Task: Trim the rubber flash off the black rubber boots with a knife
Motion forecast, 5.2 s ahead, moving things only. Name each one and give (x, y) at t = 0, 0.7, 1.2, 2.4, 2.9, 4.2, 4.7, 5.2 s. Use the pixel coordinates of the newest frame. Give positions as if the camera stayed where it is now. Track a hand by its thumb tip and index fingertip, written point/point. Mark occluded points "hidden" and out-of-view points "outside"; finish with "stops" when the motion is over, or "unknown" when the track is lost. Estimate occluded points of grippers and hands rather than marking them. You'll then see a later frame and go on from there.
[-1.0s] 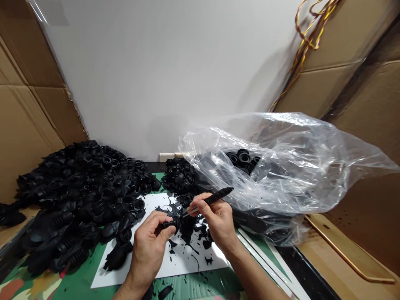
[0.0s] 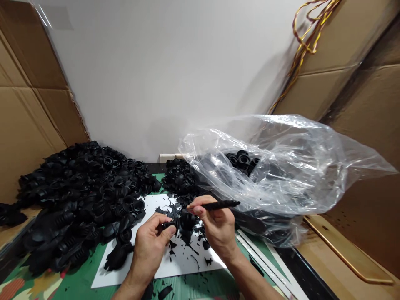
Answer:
black-handled trimming knife: (214, 205) (210, 207) (201, 215) (202, 204) (199, 214) (212, 196) (208, 203) (198, 217)
black ribbed rubber boot: (169, 226) (171, 216) (172, 217) stops
left hand: (174, 224)/(173, 223) (170, 213)/(174, 207) (173, 216)/(172, 207) (174, 217)/(174, 211) stops
right hand: (196, 205)/(192, 209) (193, 211)/(189, 210) (183, 220)/(179, 216) (191, 204)/(187, 211) (183, 219)/(181, 216) (204, 194)/(197, 200) (197, 206)/(190, 207) (182, 221)/(180, 218)

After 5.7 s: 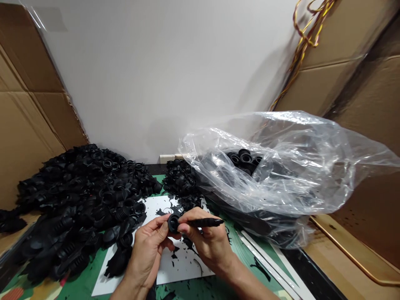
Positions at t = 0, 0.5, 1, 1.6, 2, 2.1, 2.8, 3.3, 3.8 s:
black-handled trimming knife: (200, 223) (213, 215) (202, 222) (201, 223) (214, 221) (216, 211) (188, 214) (189, 213) (188, 219)
black ribbed rubber boot: (174, 223) (174, 222) (174, 222) (173, 224) (174, 222) (173, 222) (176, 223) (178, 226) (180, 230)
left hand: (173, 221)/(173, 217) (173, 221)/(173, 216) (172, 220)/(173, 216) (171, 220)/(172, 216) (172, 221)/(172, 218) (172, 221)/(172, 217) (170, 216)/(174, 213) (171, 226)/(178, 228) (171, 229)/(177, 241)
right hand: (182, 225)/(179, 228) (196, 212)/(193, 214) (184, 226)/(182, 224) (184, 224)/(180, 226) (196, 217)/(192, 218) (199, 210)/(196, 212) (177, 215)/(184, 230) (177, 217)/(189, 227) (178, 224)/(184, 233)

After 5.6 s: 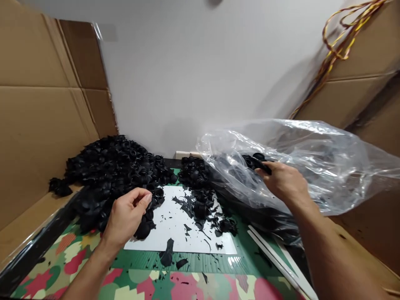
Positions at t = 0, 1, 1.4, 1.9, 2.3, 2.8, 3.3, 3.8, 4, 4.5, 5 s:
black-handled trimming knife: (264, 167) (197, 192) (201, 191) (222, 182) (216, 188) (214, 189) (210, 194) (219, 187) (214, 186) (190, 200) (194, 200)
left hand: (151, 196)/(152, 200) (186, 193)/(185, 197) (189, 196)/(178, 205) (185, 194)/(176, 201) (186, 199)/(180, 204) (186, 200)/(182, 201) (190, 201)/(186, 203) (192, 202)/(190, 208) (187, 199)/(185, 202) (182, 199)/(180, 197) (187, 206)/(189, 199)
right hand: (254, 168)/(254, 166) (193, 197)/(191, 193) (198, 192)/(198, 198) (212, 182)/(204, 189) (209, 183)/(206, 193) (203, 188)/(201, 190) (196, 193)/(196, 194) (211, 184)/(208, 188) (203, 186)/(203, 189) (191, 201)/(186, 195) (190, 203)/(189, 207)

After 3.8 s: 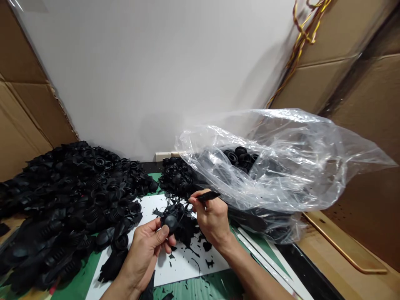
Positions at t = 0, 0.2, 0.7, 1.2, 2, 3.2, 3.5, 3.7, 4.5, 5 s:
black-handled trimming knife: (204, 197) (199, 197) (171, 220) (177, 218) (195, 200) (169, 234) (184, 217) (178, 223) (199, 195) (204, 192)
black ribbed rubber boot: (171, 222) (165, 220) (159, 215) (161, 224) (164, 229) (155, 226) (162, 222) (161, 225) (166, 231) (164, 228)
left hand: (173, 225)/(172, 232) (167, 221)/(166, 224) (162, 218)/(161, 216) (169, 229)/(170, 221) (172, 235)/(167, 221) (153, 216)/(156, 230) (170, 229)/(162, 214) (171, 231)/(163, 216) (178, 243)/(172, 225) (170, 233)/(163, 220)
right hand: (194, 196)/(191, 201) (185, 200)/(186, 202) (173, 220)/(167, 213) (173, 223)/(171, 229) (189, 200)/(190, 208) (163, 230)/(155, 224) (168, 222)/(163, 215) (169, 223)/(164, 222) (196, 192)/(196, 198) (192, 195)/(189, 195)

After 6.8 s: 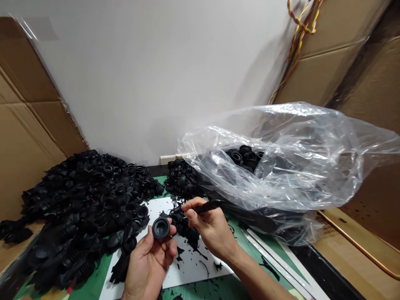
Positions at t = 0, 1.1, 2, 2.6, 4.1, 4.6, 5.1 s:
black-handled trimming knife: (199, 209) (197, 223) (214, 199) (188, 217) (193, 223) (204, 206) (194, 221)
black ribbed rubber boot: (161, 228) (166, 237) (173, 239) (167, 233) (163, 238) stops
left hand: (157, 224)/(166, 222) (170, 238)/(166, 229) (177, 241)/(171, 234) (171, 232)/(165, 223) (166, 231)/(163, 231) stops
right hand: (186, 209)/(183, 210) (180, 232)/(179, 228) (197, 198)/(197, 199) (170, 233)/(176, 238) (173, 230)/(173, 231) (186, 208)/(187, 209) (175, 227)/(174, 227)

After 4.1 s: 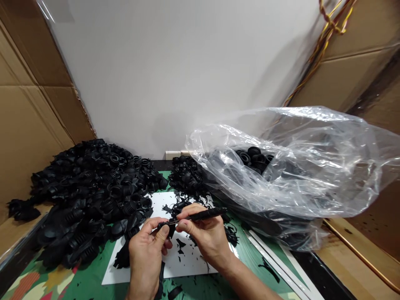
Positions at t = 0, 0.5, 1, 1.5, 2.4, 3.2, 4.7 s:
black-handled trimming knife: (199, 217) (211, 202) (201, 215) (208, 220) (182, 202) (183, 196) (187, 199)
black ribbed rubber boot: (167, 228) (167, 229) (167, 228) (167, 228) (159, 209) (162, 201) (166, 206)
left hand: (171, 222)/(167, 222) (170, 221)/(166, 220) (171, 222)/(166, 221) (172, 223)/(168, 221) (164, 209)/(159, 201) (164, 197)/(161, 192) (171, 208)/(169, 197)
right hand: (179, 222)/(178, 222) (193, 201)/(193, 203) (182, 219)/(180, 219) (190, 212)/(185, 214) (167, 210)/(169, 217) (168, 200)/(172, 208) (172, 203)/(175, 213)

